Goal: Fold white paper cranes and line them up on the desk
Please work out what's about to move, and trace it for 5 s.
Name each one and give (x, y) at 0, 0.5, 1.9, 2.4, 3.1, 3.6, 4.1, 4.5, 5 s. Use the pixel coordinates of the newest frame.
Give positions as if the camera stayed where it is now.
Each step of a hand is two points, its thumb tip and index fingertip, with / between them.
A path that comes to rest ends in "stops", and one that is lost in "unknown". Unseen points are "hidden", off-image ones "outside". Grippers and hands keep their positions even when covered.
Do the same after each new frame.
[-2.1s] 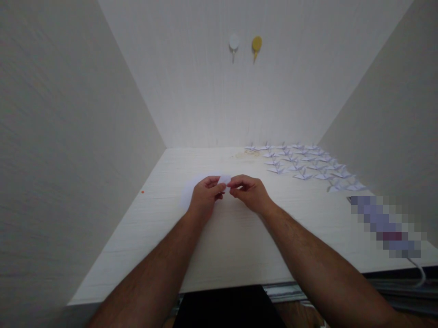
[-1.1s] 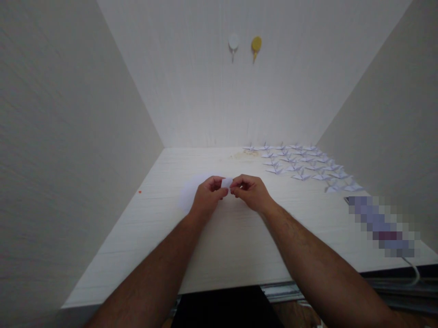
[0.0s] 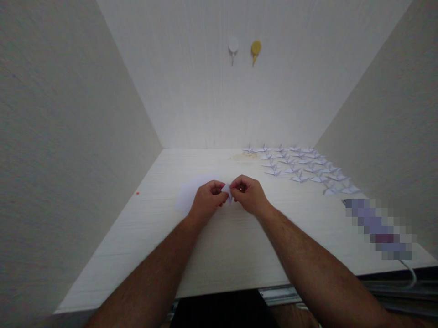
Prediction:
folded white origami paper: (228, 191) (227, 189) (223, 186) (224, 187) (225, 188) (225, 190) (222, 185) stops
left hand: (229, 194)/(226, 189) (230, 189)/(223, 191) (228, 186)/(225, 189) (230, 188)/(226, 191) (231, 189)/(224, 195) (233, 191)/(228, 197) (226, 186)/(220, 193) (223, 183)/(218, 190) (221, 183)/(216, 188)

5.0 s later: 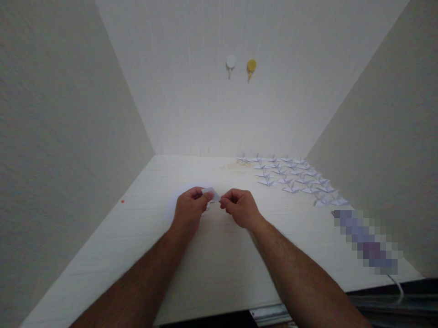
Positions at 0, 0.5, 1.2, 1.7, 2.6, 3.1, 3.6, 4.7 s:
folded white origami paper: (212, 194) (213, 195) (213, 199) (216, 201) (220, 202) (220, 202) (221, 202) (220, 197)
left hand: (214, 193)/(208, 199) (216, 195)/(211, 197) (221, 200)/(220, 199) (221, 202)/(221, 204) (219, 203)/(218, 201) (218, 201)/(217, 198) (219, 198)/(216, 196) (222, 195)/(220, 194)
right hand: (221, 201)/(222, 205) (221, 199)/(222, 205) (223, 203)/(226, 208) (218, 207)/(223, 212) (224, 202)/(223, 201) (223, 199)/(224, 199) (223, 199)/(225, 198) (221, 197)/(222, 196)

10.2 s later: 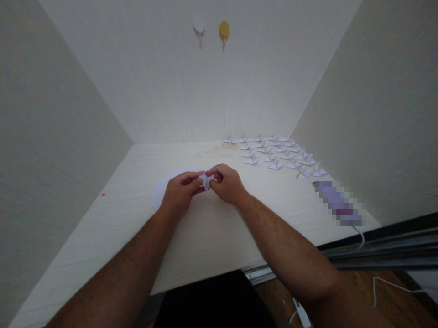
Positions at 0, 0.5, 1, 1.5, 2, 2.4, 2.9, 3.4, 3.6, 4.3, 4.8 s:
right hand: (213, 181)/(209, 176) (203, 185)/(204, 182) (205, 184)/(205, 183) (210, 181)/(212, 182) (212, 174)/(212, 174) (205, 181)/(206, 181) (209, 177)/(211, 178) (209, 178)/(216, 184) (208, 178)/(211, 181) (212, 178)/(212, 177) (213, 178)/(212, 176)

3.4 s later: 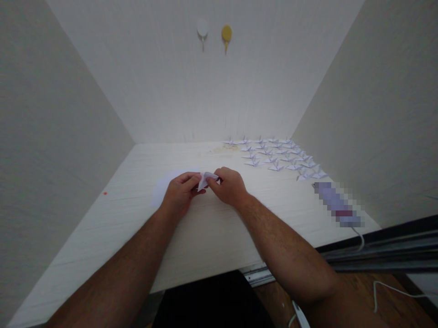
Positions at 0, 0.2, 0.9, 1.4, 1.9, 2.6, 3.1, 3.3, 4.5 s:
right hand: (209, 178)/(216, 184) (209, 179)/(211, 181) (212, 178)/(212, 177) (213, 179)/(212, 176) (212, 177)/(208, 175) (217, 175)/(205, 172) (218, 176)/(210, 177) (218, 176)/(211, 177) (205, 180)/(207, 179)

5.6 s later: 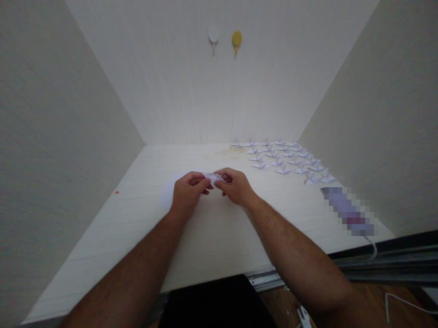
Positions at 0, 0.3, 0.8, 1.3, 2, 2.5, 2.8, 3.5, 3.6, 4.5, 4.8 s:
right hand: (215, 182)/(214, 176) (215, 183)/(213, 176) (215, 183)/(213, 178) (214, 184)/(213, 178) (214, 177)/(213, 178) (214, 180)/(218, 184) (215, 180)/(219, 184) (213, 182)/(216, 186) stops

